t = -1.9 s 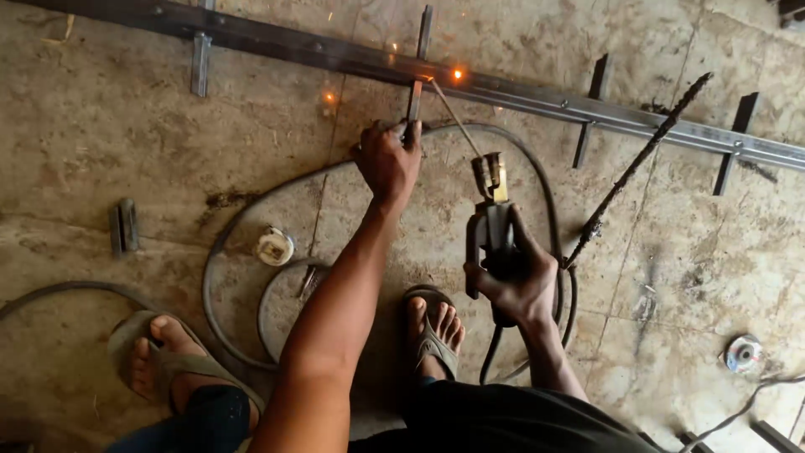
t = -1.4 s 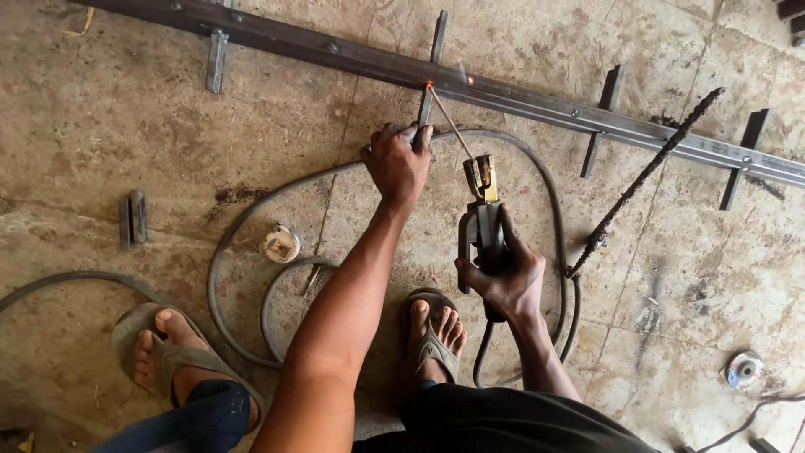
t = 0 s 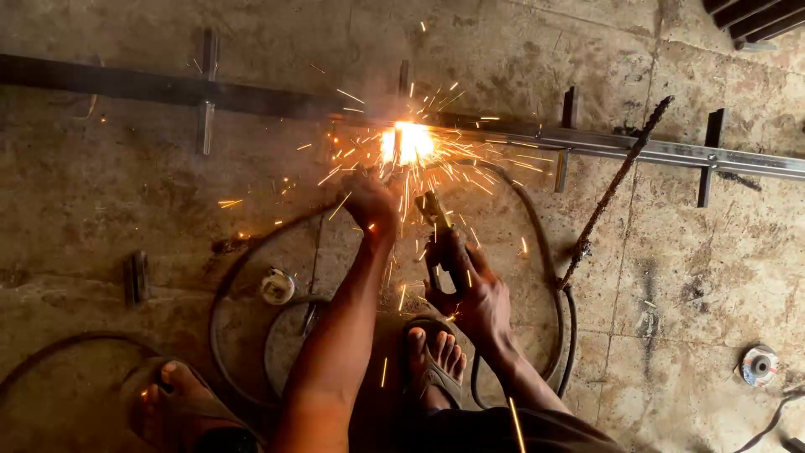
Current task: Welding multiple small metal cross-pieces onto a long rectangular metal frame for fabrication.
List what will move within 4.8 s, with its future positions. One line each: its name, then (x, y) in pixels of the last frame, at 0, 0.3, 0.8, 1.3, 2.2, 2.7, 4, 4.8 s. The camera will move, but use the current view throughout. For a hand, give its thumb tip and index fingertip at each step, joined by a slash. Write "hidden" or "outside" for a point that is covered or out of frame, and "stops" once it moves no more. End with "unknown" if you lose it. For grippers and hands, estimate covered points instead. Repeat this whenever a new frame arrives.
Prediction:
black welding electrode holder: (449, 252) (492, 276) (506, 283) (511, 275) (651, 416) (654, 395) (633, 373) (598, 302)
short metal cross-piece: (141, 276) (141, 276) (141, 276) (136, 285) (600, 170) (601, 162) (607, 161) (593, 166)
small metal spacer block: hidden hidden (249, 201) hidden hidden hidden hidden (550, 187)
left hand: (412, 176)/(394, 169) (411, 166)/(389, 163) (287, 209)/(269, 188) (162, 289)/(129, 307) (585, 179)/(566, 178) (568, 176)/(564, 182) (579, 170)/(566, 176) (571, 187)/(555, 200)
right hand: (432, 289)/(453, 232) (457, 289)/(480, 258) (503, 295)/(513, 242) (525, 282)/(518, 248) (688, 434)/(667, 381) (678, 411)/(667, 374) (655, 379)/(649, 344) (572, 309)/(625, 283)

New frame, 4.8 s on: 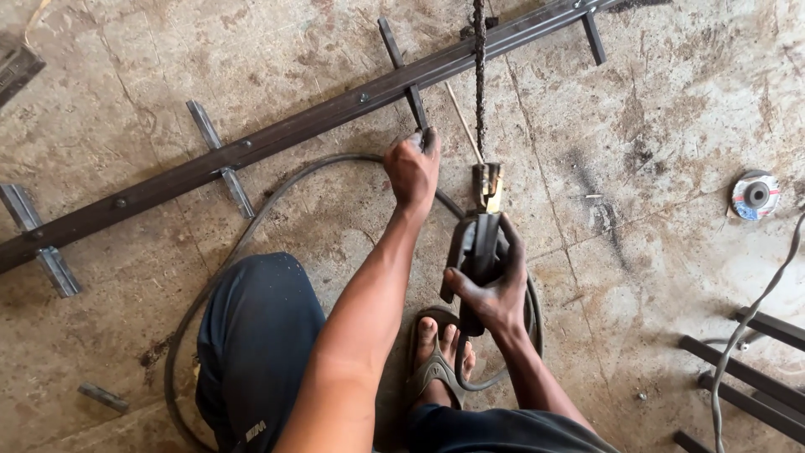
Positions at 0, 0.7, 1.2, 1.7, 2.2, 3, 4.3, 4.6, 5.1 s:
black welding electrode holder: (479, 252) (489, 253) (491, 255) (503, 179) (506, 175) (531, 157) (440, 222) (440, 216) (436, 215)
left hand: (432, 128)/(428, 147) (432, 128)/(430, 138) (432, 127)/(430, 137) (429, 128)/(419, 141) (429, 124)/(418, 139) (432, 123)/(425, 142) (431, 123)/(418, 136) stops
right hand: (448, 276)/(507, 213) (464, 276)/(518, 220) (465, 275)/(520, 220) (477, 219)/(523, 137) (480, 203)/(524, 123) (508, 170)/(541, 99) (418, 256)/(462, 188) (417, 250)/(464, 184) (417, 246)/(447, 186)

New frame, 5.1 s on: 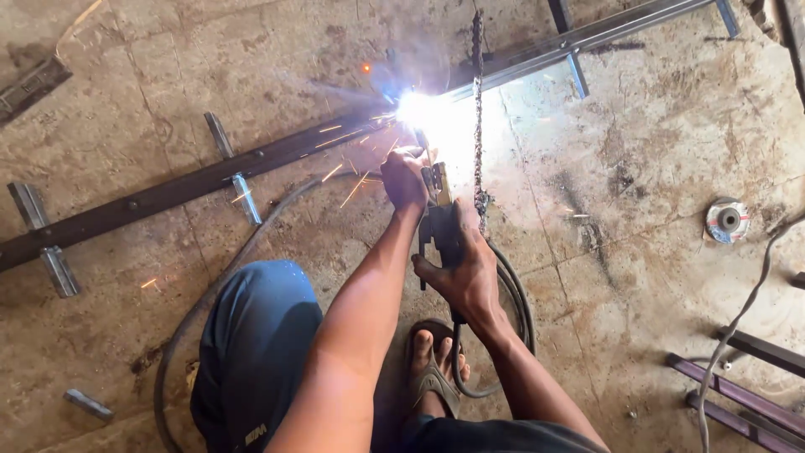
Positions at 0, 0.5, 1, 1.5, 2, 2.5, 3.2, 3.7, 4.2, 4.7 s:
black welding electrode holder: (441, 226) (442, 226) (443, 228) (557, 240) (612, 244) (638, 254) (677, 268) (702, 251) stops
short metal cross-piece: (420, 136) (421, 135) (421, 134) (422, 133) (438, 142) stops
short metal cross-piece: (88, 404) (88, 404) (88, 404) (88, 404) (88, 404) (88, 404) (108, 364) (619, 151) (649, 66) (614, 61)
small metal spacer block: hidden hidden hidden (420, 154) hidden hidden (96, 391) (572, 177) (573, 166) (561, 171)
left hand: (422, 150)/(419, 158) (423, 164)/(422, 160) (409, 162)/(412, 159) (439, 148)/(425, 160) (448, 147)/(438, 156) (225, 280)/(223, 277) (143, 378)/(135, 391) (598, 189)/(588, 192) (592, 165)/(585, 150) (580, 163)/(573, 165)
right hand: (420, 259)/(450, 202) (417, 254)/(435, 211) (419, 257)/(437, 210) (519, 244)/(566, 213) (586, 247)/(615, 240) unknown

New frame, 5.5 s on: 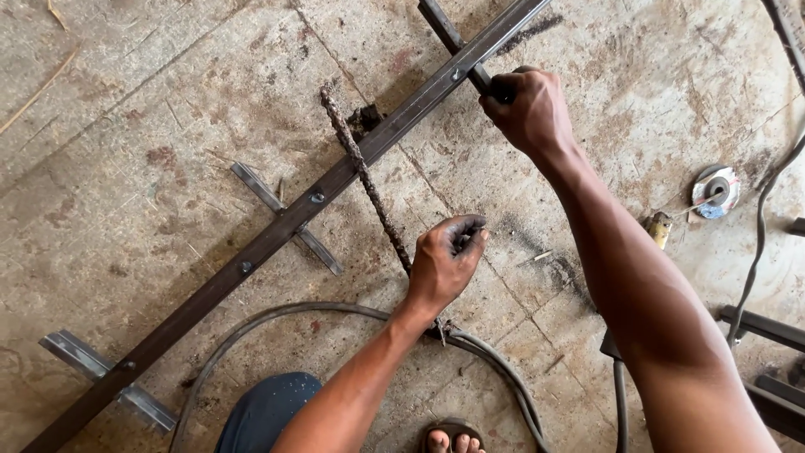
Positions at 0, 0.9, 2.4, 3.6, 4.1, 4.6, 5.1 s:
short metal cross-piece: (481, 79) (526, 106) (499, 88) (496, 93) (494, 97) (496, 100) (480, 97)
small metal spacer block: (463, 239) hidden hidden hidden hidden hidden (475, 144)
left hand: (480, 232)/(478, 221) (415, 90)/(417, 98) (441, 125)/(423, 73) (514, 188)/(496, 162) (508, 291)/(504, 262) (484, 282)/(477, 252) (501, 131)/(472, 129)
right hand: (491, 97)/(488, 97) (525, 124)/(532, 120) (502, 102)/(507, 96) (492, 106)/(505, 95) (490, 104)/(498, 103) (486, 111)/(506, 100) (589, 305)/(676, 286)

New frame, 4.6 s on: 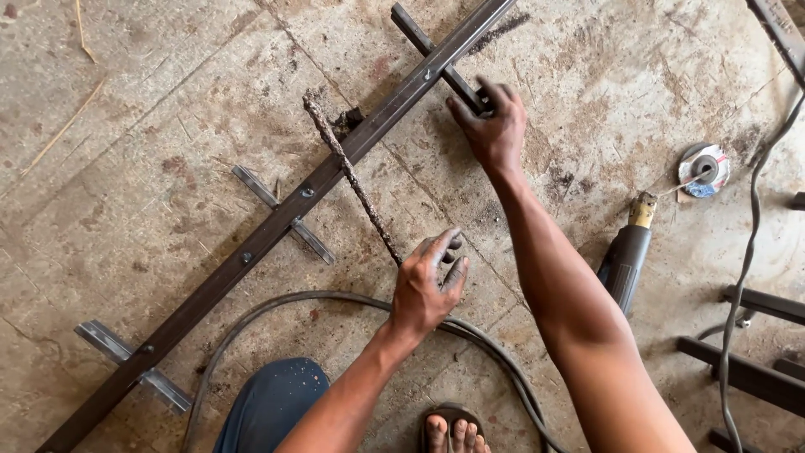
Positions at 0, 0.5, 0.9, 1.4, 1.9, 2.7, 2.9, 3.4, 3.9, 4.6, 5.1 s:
black welding electrode holder: (625, 260) (625, 260) (653, 231) (532, 142) (514, 158) (493, 192) (493, 189) (495, 194) (499, 195) (600, 198) (594, 211)
short metal cross-piece: (463, 89) (447, 87) (444, 81) (436, 73) (441, 78) (438, 79) hidden hidden hidden (441, 69) (413, 83)
small metal spacer block: hidden (447, 131) (444, 106) (440, 97) hidden hidden hidden hidden hidden (442, 91) outside
left hand: (460, 257)/(453, 229) (466, 115)/(445, 118) (460, 97)/(440, 106) (466, 88)/(460, 99) (462, 92)/(452, 98) (451, 96)/(443, 95) (451, 105)/(440, 99) (447, 109)/(450, 120) (468, 112)/(451, 112) (464, 85)/(447, 87) outside
right hand: (457, 101)/(477, 91) (570, 279)/(653, 255) (634, 263)/(673, 229) (531, 173)/(562, 112) (514, 194)/(537, 138) (491, 224)/(521, 171) (494, 223)/(519, 170) (497, 223)/(519, 172) (500, 223)/(522, 171) (581, 227)/(623, 192) (571, 240)/(603, 228)

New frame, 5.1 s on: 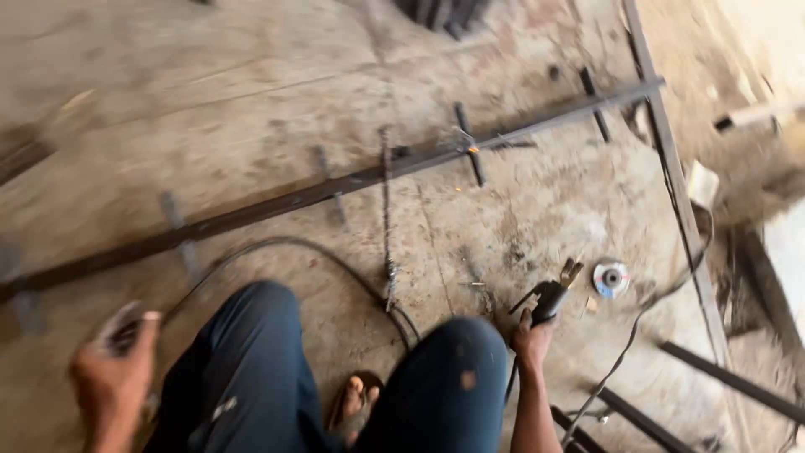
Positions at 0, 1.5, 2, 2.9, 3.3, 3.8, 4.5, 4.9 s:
black welding electrode holder: (548, 299) outside (608, 309) (625, 239) hidden hidden hidden (607, 255)
short metal cross-piece: hidden hidden hidden (439, 55) (585, 130) (577, 129) stops
small metal spacer block: (122, 330) hidden hidden hidden hidden hidden (559, 143) (565, 145)
left hand: (159, 314)/(146, 308) (356, 83)/(362, 14) (343, 82)/(341, 6) (438, 76)/(438, 81) (592, 142)/(592, 151) (579, 141)/(570, 149) (577, 141)/(566, 146) (585, 143)/(569, 155)
right hand: (526, 312)/(550, 314) outside (607, 328)/(631, 310) (597, 212)/(615, 200) (587, 150)/(590, 139) (584, 144)/(585, 139) (604, 180)/(632, 171) (589, 260)/(618, 256)

